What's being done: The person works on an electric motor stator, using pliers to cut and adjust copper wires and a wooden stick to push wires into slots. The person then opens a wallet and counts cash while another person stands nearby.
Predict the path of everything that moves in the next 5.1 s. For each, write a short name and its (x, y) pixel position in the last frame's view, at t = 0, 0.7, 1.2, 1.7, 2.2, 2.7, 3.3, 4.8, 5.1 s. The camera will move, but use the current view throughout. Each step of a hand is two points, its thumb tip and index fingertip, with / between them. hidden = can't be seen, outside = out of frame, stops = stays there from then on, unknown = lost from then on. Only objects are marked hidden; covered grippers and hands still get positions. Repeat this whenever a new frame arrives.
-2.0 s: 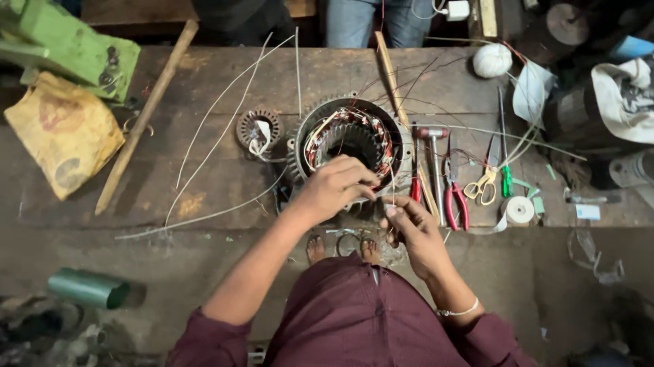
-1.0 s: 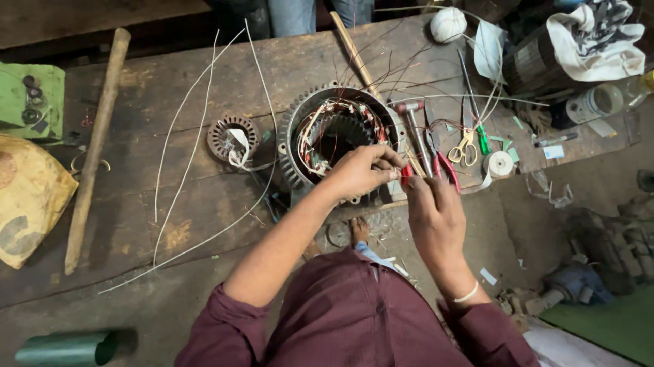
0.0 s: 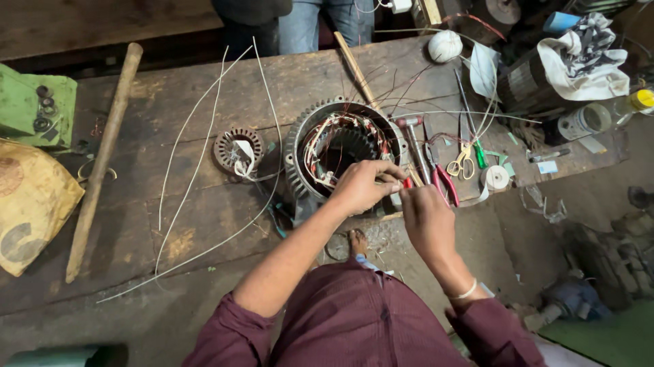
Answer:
red-handled pliers: (438, 175) (438, 175) (438, 175) (438, 175) (438, 175) (438, 175) (438, 175) (428, 212) (417, 207)
left hand: (399, 186)/(402, 174) (399, 184)/(400, 174) (398, 185)/(399, 174) (398, 184)/(399, 174) (399, 181)/(394, 171) (397, 182)/(393, 172) (399, 184)/(394, 174) (397, 212)/(390, 207) (395, 213)/(388, 208)
right hand: (404, 194)/(411, 195) (408, 188)/(401, 197) (409, 196)/(406, 200) (410, 196)/(407, 202) (412, 194)/(411, 198) (416, 198)/(408, 209) (417, 211)/(419, 195) (445, 229)/(428, 219) (434, 223)/(419, 213)

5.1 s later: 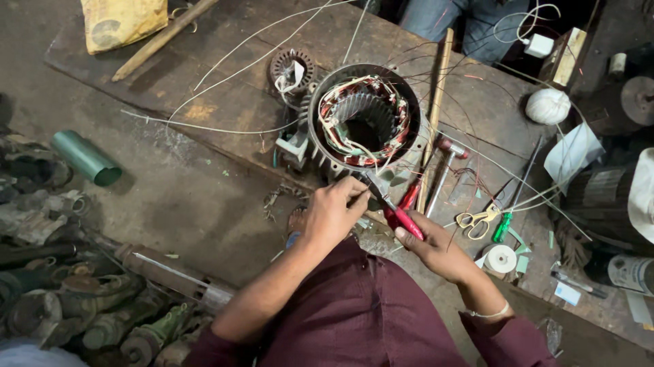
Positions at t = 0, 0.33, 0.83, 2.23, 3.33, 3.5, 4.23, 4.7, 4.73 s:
red-handled pliers: (396, 212) (395, 213) (397, 219) (394, 240) (417, 245) (419, 248) (422, 241) (418, 238) (418, 237)
left hand: (368, 195)/(365, 188) (369, 198)/(363, 192) (362, 194)/(371, 185) (273, 129)/(270, 114) (345, 158)/(347, 126) (346, 159)/(347, 124) (339, 177)/(352, 156) (378, 163)/(387, 135) (380, 159)/(392, 129)
right hand: (399, 234)/(395, 220) (393, 236)/(399, 216) (395, 235)/(398, 227) (382, 250)/(388, 251) (403, 253)/(412, 256) (405, 255)/(414, 259) (407, 246)/(416, 249) (404, 243)/(412, 243) (403, 243)/(412, 243)

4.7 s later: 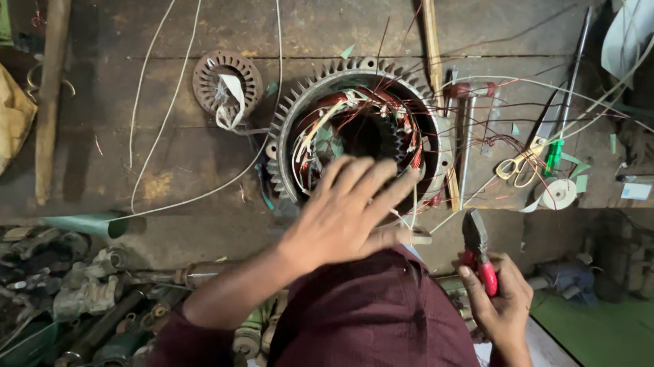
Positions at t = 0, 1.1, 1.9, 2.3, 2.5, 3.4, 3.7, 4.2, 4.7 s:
red-handled pliers: (479, 258) (481, 262) (465, 290) (426, 274) (428, 272) (423, 269) (418, 261) (413, 260) (428, 261)
teal-handled needle-nose pliers: (264, 183) (264, 183) (231, 202) (317, 267) (332, 249) (353, 238) (353, 234) (351, 228) (360, 238)
left hand: (411, 235)/(411, 172) (218, 177)/(209, 168) (229, 182)/(232, 178) (308, 272)/(304, 240) (331, 254)/(327, 226) (341, 235)/(333, 211) (346, 233)/(333, 209) (347, 226)/(331, 200) (351, 228)/(338, 198)
right hand: (462, 267)/(472, 265) (466, 272)/(467, 268) (444, 293)/(458, 295) (419, 289)/(429, 291) (418, 289)/(429, 289) (413, 282)/(426, 284) (409, 277)/(426, 276) (395, 278)/(413, 246) (405, 271)/(407, 231)

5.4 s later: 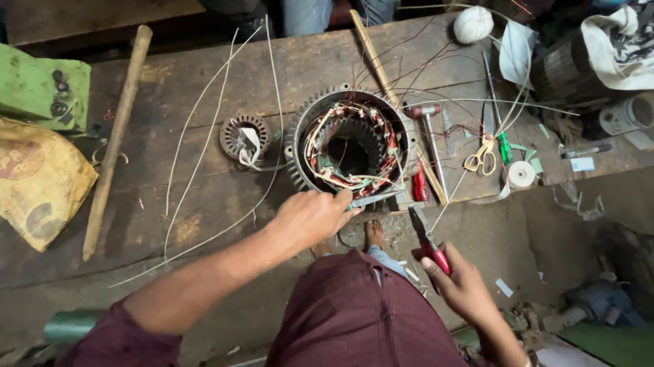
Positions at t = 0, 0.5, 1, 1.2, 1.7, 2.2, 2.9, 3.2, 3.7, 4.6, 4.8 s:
red-handled pliers: (428, 248) (428, 245) (433, 240) (431, 250) (463, 229) (470, 188) (568, 236) stops
teal-handled needle-nose pliers: (360, 203) (362, 205) (366, 200) (361, 205) (235, 142) (219, 201) (249, 206) stops
left hand: (357, 210)/(338, 200) (357, 211)/(339, 201) (360, 212)/(341, 203) (358, 214)/(339, 205) (251, 146)/(229, 151) (241, 212)/(213, 209) (389, 209)/(384, 186) (400, 203)/(387, 188) (395, 190)/(387, 186) (390, 176)/(386, 173) (389, 172)/(383, 173)
right hand: (424, 260)/(424, 256) (416, 252)/(431, 250) (426, 254)/(434, 238) (424, 250)/(428, 253) (457, 240)/(467, 241) (453, 203)/(465, 190) (442, 207)/(433, 195) (414, 190)/(399, 176) (395, 183)/(386, 171) (399, 159)/(397, 159) (397, 159)/(399, 157)

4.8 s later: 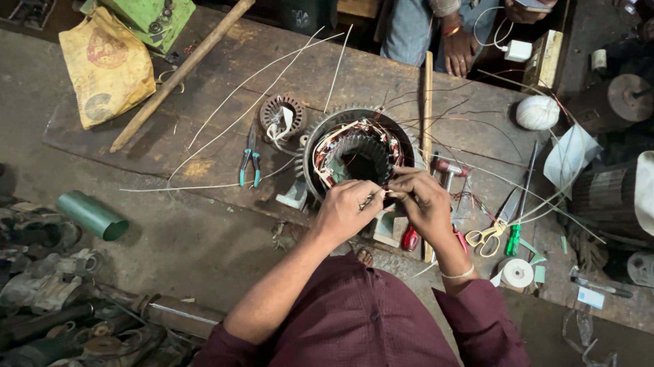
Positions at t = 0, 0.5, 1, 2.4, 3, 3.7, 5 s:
left hand: (381, 195)/(376, 194) (382, 194)/(376, 191) (375, 202)/(373, 199) (387, 200)/(388, 198) (397, 191)/(380, 196) (376, 194)/(365, 188) (366, 197)/(356, 195)
right hand: (396, 191)/(398, 189) (391, 195)/(394, 186) (392, 194)/(395, 191) (409, 194)/(409, 192) (401, 193)/(401, 184) (405, 192)/(401, 180) (399, 193)/(396, 176)

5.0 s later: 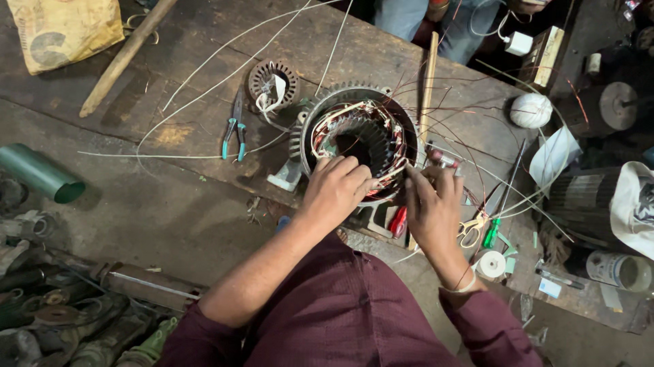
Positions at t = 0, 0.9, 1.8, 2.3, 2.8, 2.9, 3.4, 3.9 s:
electric motor stator with copper windings: (360, 143) (360, 143) (360, 143) (344, 147) (354, 152) (357, 146) (362, 157) (357, 136)
left hand: (375, 183)/(365, 180) (381, 206)/(371, 187) (318, 191)/(293, 174) (280, 173)/(266, 157) (292, 183)/(275, 167) (293, 184)/(277, 168) (289, 137)/(285, 113) (287, 118)/(270, 83)
right hand: (410, 181)/(409, 164) (399, 190)/(403, 167) (401, 225)/(407, 208) (402, 213)/(410, 198) (432, 147)/(413, 137) (433, 154)/(427, 143) (407, 221)/(409, 210) (399, 236)/(425, 225)

